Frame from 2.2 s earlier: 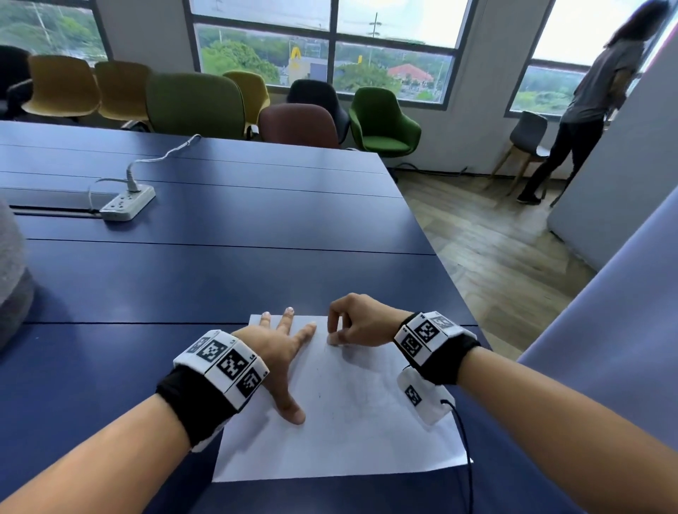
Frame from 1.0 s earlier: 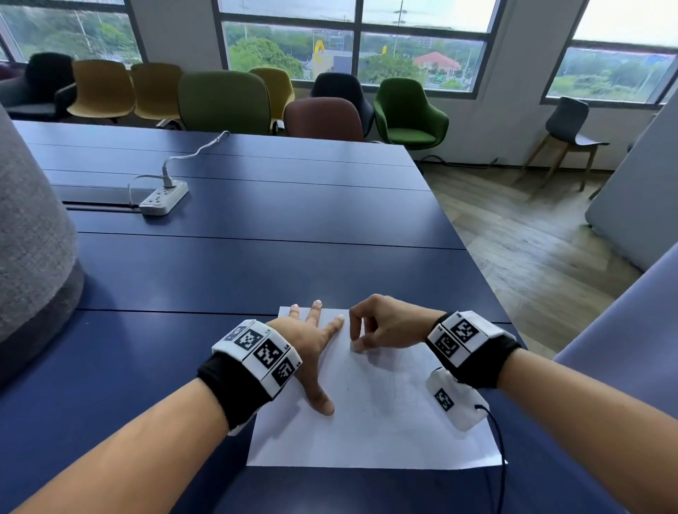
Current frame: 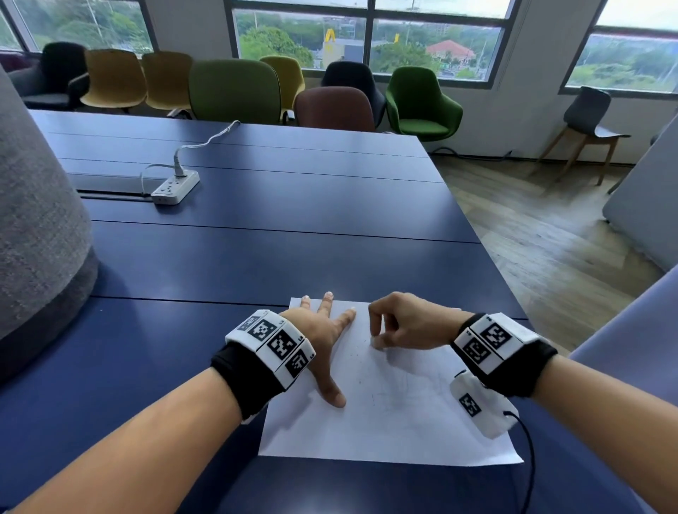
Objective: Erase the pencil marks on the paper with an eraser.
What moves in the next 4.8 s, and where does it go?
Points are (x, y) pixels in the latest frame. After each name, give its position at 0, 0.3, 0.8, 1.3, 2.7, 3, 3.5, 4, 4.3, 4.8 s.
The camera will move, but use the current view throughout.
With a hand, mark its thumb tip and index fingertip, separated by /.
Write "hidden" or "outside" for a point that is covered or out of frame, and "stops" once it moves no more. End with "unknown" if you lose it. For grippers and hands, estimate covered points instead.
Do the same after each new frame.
small white eraser: (376, 343) (378, 333) (378, 360) (374, 350) (374, 382) (373, 381) (360, 419) (381, 397) (380, 333) (380, 351)
left hand: (337, 408)/(349, 307) (336, 407)/(350, 306) (335, 409)/(361, 309) stops
right hand: (373, 341)/(378, 337) (376, 332)/(380, 328) (376, 358)/(381, 352) (371, 349)/(373, 344) (373, 382)/(374, 377) (372, 380)/(374, 377) (359, 411)/(357, 407) (380, 395)/(382, 389) (378, 333)/(381, 327) (379, 351)/(382, 346)

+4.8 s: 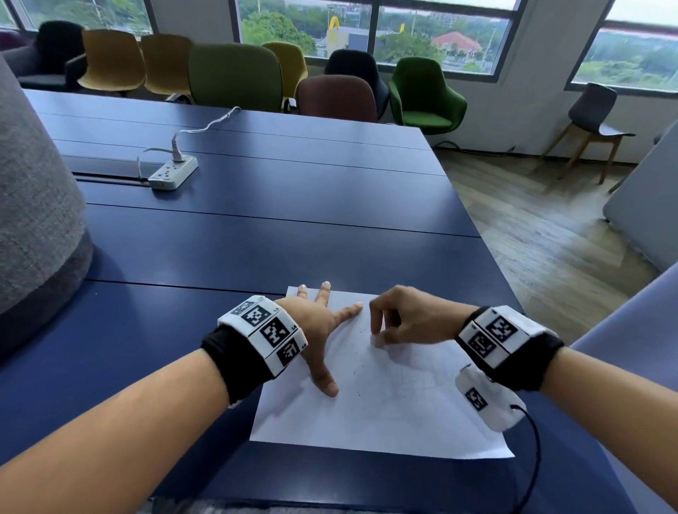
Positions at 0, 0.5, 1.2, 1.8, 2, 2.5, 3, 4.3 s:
small white eraser: (376, 341) (382, 386) (378, 370) (439, 387) stops
left hand: (329, 399)/(358, 300) (330, 398)/(358, 299) (329, 400)/(358, 301) (306, 393)/(323, 293) (351, 412)/(357, 319) (361, 441)/(355, 355) (349, 402)/(339, 327) (361, 389)/(344, 321)
right hand: (375, 341)/(378, 336) (378, 381)/(380, 377) (375, 370)/(378, 367) (439, 389)/(445, 390) (442, 394)/(447, 395) (441, 397)/(448, 397) (443, 398)/(450, 394) (439, 390)/(447, 390)

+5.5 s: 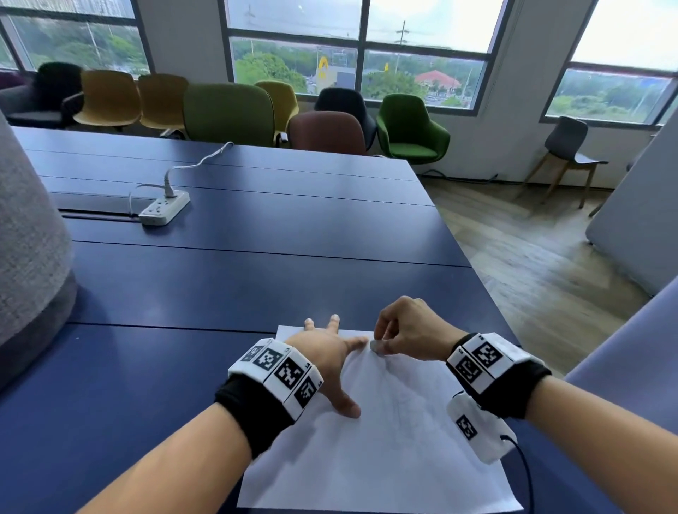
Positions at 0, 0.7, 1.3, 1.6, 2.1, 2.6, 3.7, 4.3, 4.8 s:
small white eraser: (376, 347) (374, 353) (384, 350) (386, 355) (382, 359) (378, 382) (385, 418) (353, 457) (340, 459)
right hand: (375, 347)/(379, 344) (372, 356)/(377, 351) (380, 350)/(386, 347) (382, 357)/(388, 353) (377, 361)/(384, 358) (376, 382)/(382, 377) (385, 419)/(391, 417) (355, 458)/(354, 450) (345, 457)/(340, 454)

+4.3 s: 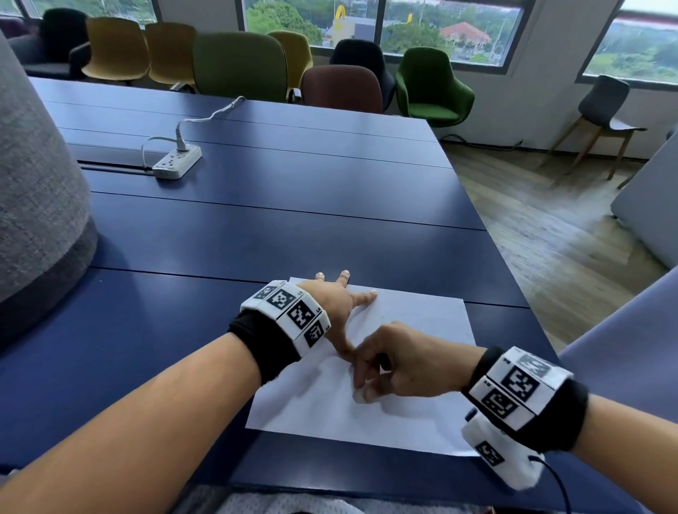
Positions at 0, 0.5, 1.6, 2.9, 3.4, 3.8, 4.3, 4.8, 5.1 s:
small white eraser: (359, 396) (347, 398) (394, 312) (400, 310) (395, 325) (407, 317) (398, 345) (396, 343) (396, 357)
right hand: (361, 397)/(360, 391) (352, 396)/(347, 393) (391, 312)/(396, 309) (395, 308)/(405, 306) (391, 324)/(402, 320) (401, 317)/(412, 316) (393, 344)/(406, 340) (391, 344)/(404, 343) (391, 359)/(404, 355)

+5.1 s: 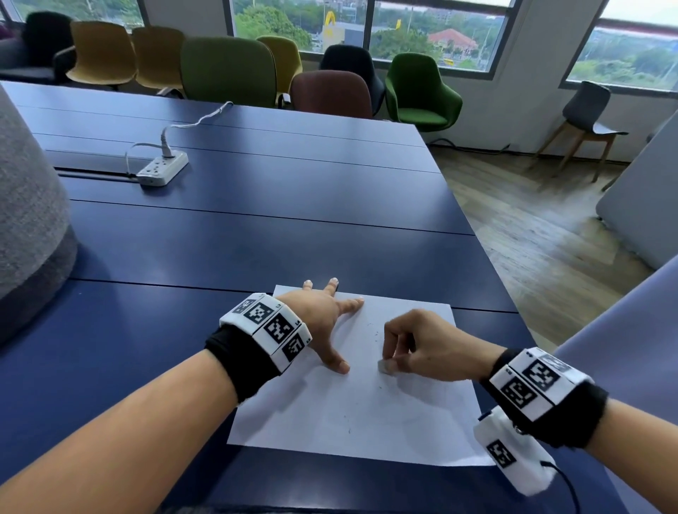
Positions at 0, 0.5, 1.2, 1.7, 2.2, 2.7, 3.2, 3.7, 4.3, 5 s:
small white eraser: (385, 367) (383, 374) (383, 409) (358, 417) (390, 411) (429, 425) stops
left hand: (343, 376)/(360, 297) (343, 375)/(361, 296) (344, 375)/(361, 297) (343, 376)/(361, 297) (342, 376)/(361, 297) (343, 363)/(343, 295) (362, 456)/(359, 363) (350, 418)/(325, 342) (379, 356)/(356, 307) (413, 435)/(410, 364)
right hand: (380, 368)/(393, 364) (381, 374)/(390, 371) (381, 410)/(387, 405) (355, 415)/(362, 412) (387, 412)/(388, 403) (425, 431)/(432, 428) (427, 433)/(434, 436) (426, 438)/(433, 439) (422, 434)/(428, 422) (422, 433)/(428, 420)

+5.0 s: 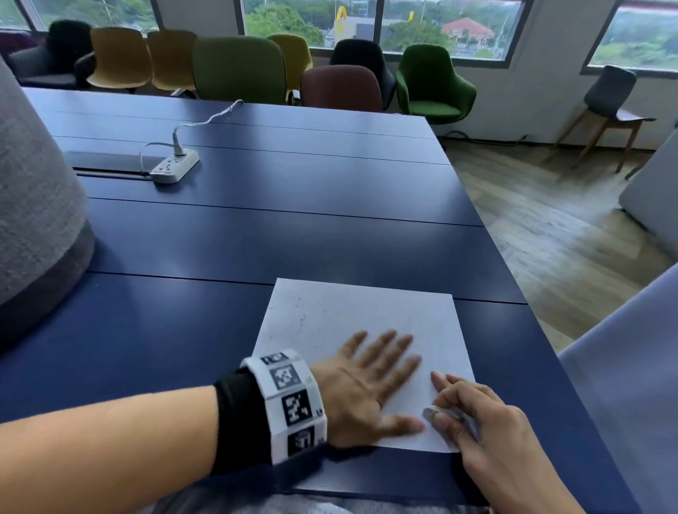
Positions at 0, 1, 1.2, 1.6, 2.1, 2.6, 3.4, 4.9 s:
small white eraser: (429, 413) (433, 368) (414, 312) (400, 319) (408, 305) (397, 330) (407, 310) (397, 368)
left hand: (414, 424)/(413, 354) (386, 375)/(399, 298) (386, 376)/(394, 296) (386, 375)/(395, 295) (386, 374)/(395, 294) (387, 374)/(394, 294) (387, 376)/(394, 294) (380, 385)/(394, 293)
right hand: (424, 422)/(429, 409) (424, 365)/(440, 371) (409, 312)/(418, 310) (397, 318)/(402, 317) (402, 302)/(408, 301) (394, 329)/(401, 328) (401, 307)/(408, 305) (395, 367)/(398, 365)

